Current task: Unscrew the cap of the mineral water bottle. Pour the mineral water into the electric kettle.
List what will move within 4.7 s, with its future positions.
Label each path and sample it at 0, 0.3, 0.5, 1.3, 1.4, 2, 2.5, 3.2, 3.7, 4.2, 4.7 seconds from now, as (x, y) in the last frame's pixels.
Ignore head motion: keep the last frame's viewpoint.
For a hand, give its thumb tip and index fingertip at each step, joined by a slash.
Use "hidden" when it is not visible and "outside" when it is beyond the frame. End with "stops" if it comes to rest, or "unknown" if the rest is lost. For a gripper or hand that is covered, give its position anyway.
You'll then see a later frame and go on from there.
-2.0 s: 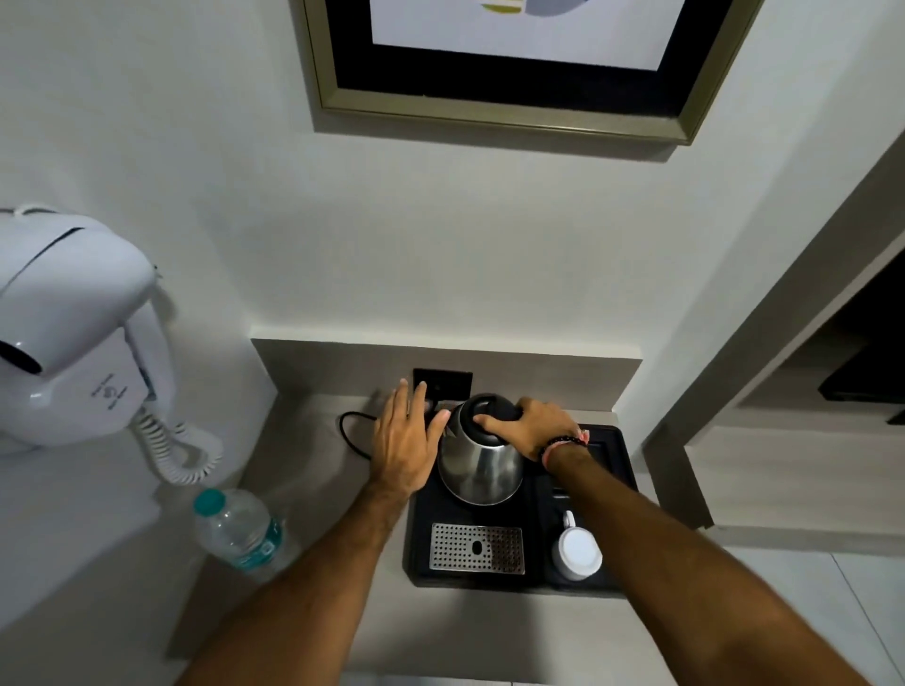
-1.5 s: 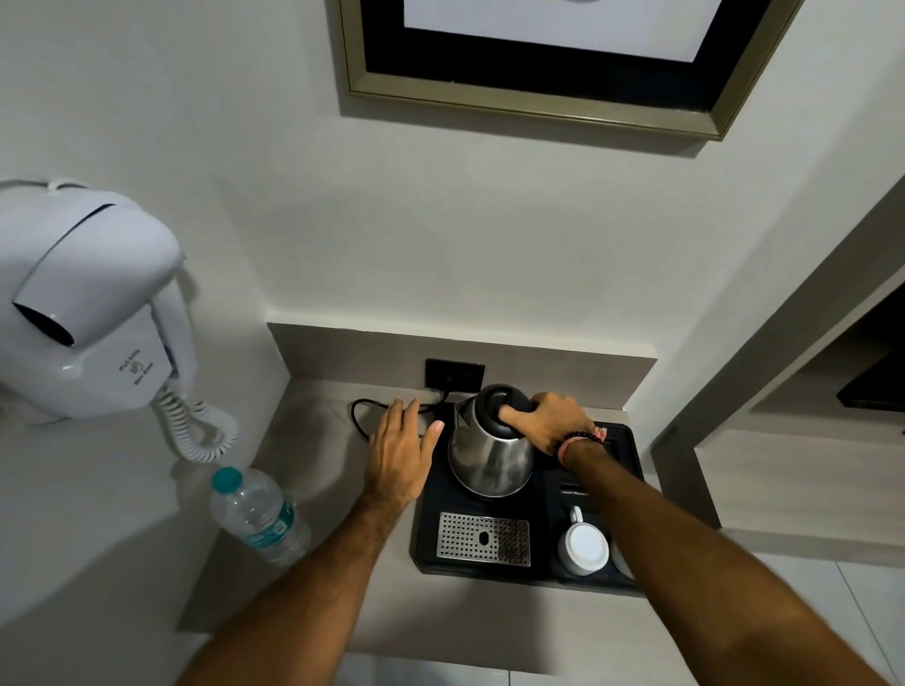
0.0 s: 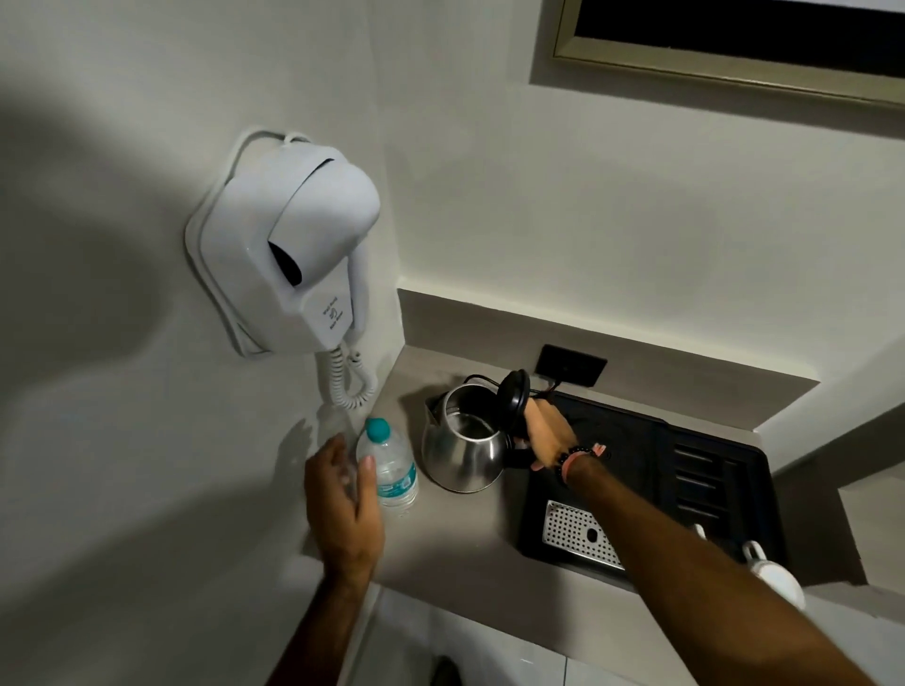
steel electric kettle with black lid: (464, 441) (466, 451) (465, 450) (471, 453) (469, 453) (468, 451) (468, 454) stops
clear water bottle with teal label: (389, 465) (389, 465) (397, 468) (388, 466) (388, 466) (388, 466) (393, 460) (412, 461) (414, 468) stops
teal bottle cap: (378, 429) (378, 429) (378, 430) (434, 469) (453, 496) (440, 520) stops
left hand: (364, 458)/(346, 442) (388, 434)/(377, 409) (394, 433)/(382, 419) (459, 475)/(434, 456) (470, 507)/(453, 485) (455, 524)/(421, 520) (432, 449)/(369, 435) (425, 487)/(406, 439) (408, 493)/(395, 443) (404, 490)/(389, 442) (410, 488)/(395, 437)

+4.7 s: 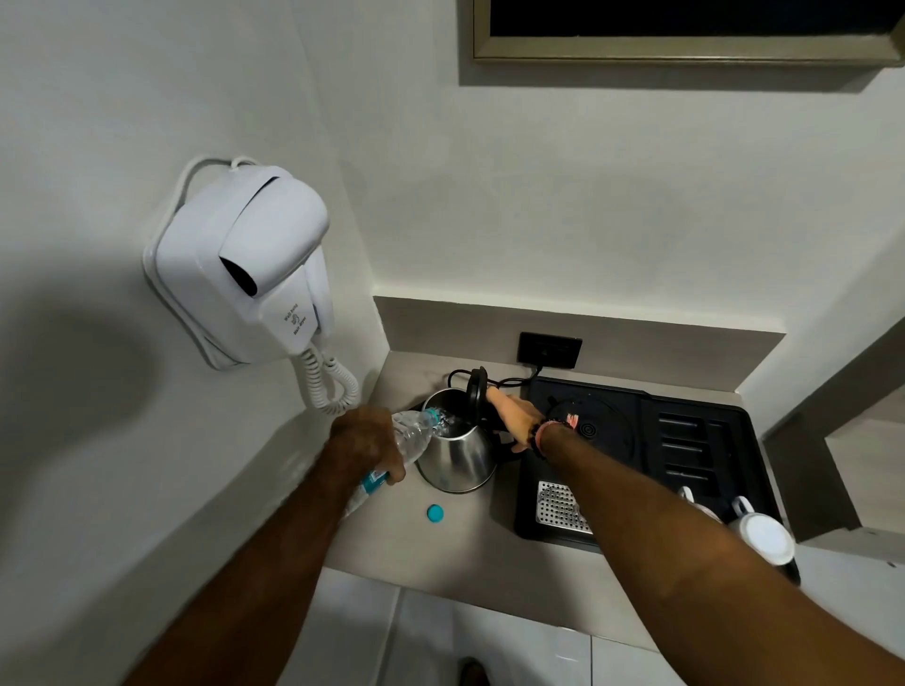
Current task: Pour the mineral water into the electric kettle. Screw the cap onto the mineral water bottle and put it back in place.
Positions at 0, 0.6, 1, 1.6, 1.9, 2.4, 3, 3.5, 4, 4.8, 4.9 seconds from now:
teal bottle cap: (434, 512) (434, 512) (434, 512) (434, 512) (434, 512) (434, 512) (425, 477) (416, 442) (395, 433) (362, 418) (363, 418)
left hand: (396, 480)/(379, 434) (397, 482)/(379, 437) (402, 484)/(384, 437) (411, 468)/(375, 423) (410, 449)/(360, 427) (432, 521)/(416, 532) (430, 503)/(437, 496) (416, 449)/(413, 438) (378, 410)/(363, 405) (377, 417)/(355, 402) (377, 419)/(356, 401)

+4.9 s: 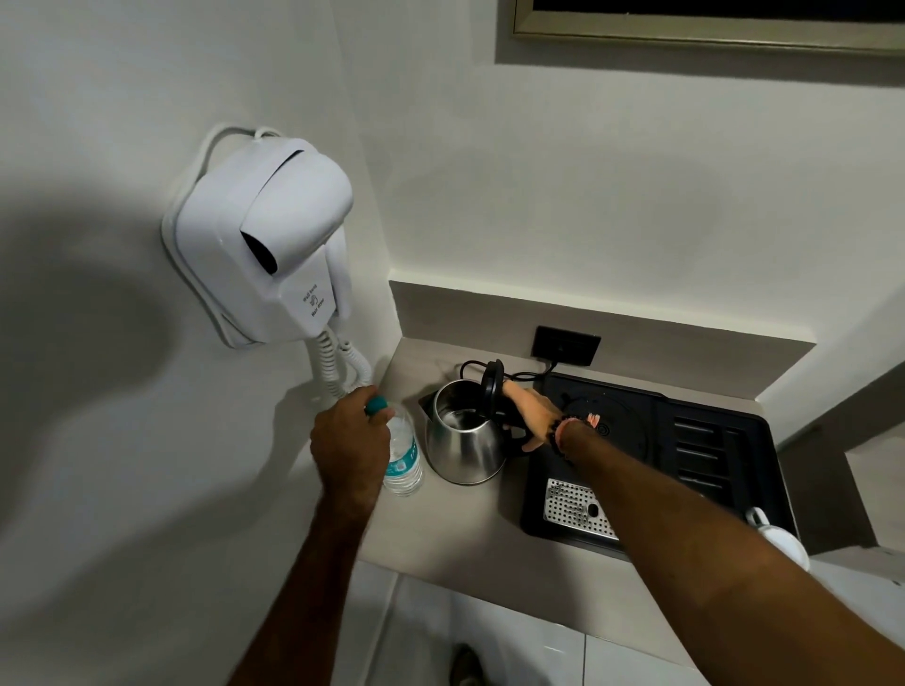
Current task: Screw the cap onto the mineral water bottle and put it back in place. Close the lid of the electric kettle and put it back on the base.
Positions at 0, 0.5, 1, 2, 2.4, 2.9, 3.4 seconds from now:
steel electric kettle with black lid: (465, 434) (468, 429) (469, 430) (536, 401) (618, 410) (629, 410) (624, 414)
left hand: (391, 407)/(370, 387) (474, 411)/(450, 372) (465, 421)/(439, 391) (493, 355)/(492, 354) (579, 367)/(573, 359) (590, 369)/(589, 358) (581, 374)/(585, 366)
right hand: (496, 385)/(498, 404) (474, 386)/(489, 399) (473, 398)/(492, 406) (563, 372)/(571, 386) (653, 380)/(660, 404) (668, 380)/(672, 402) (666, 387)/(673, 416)

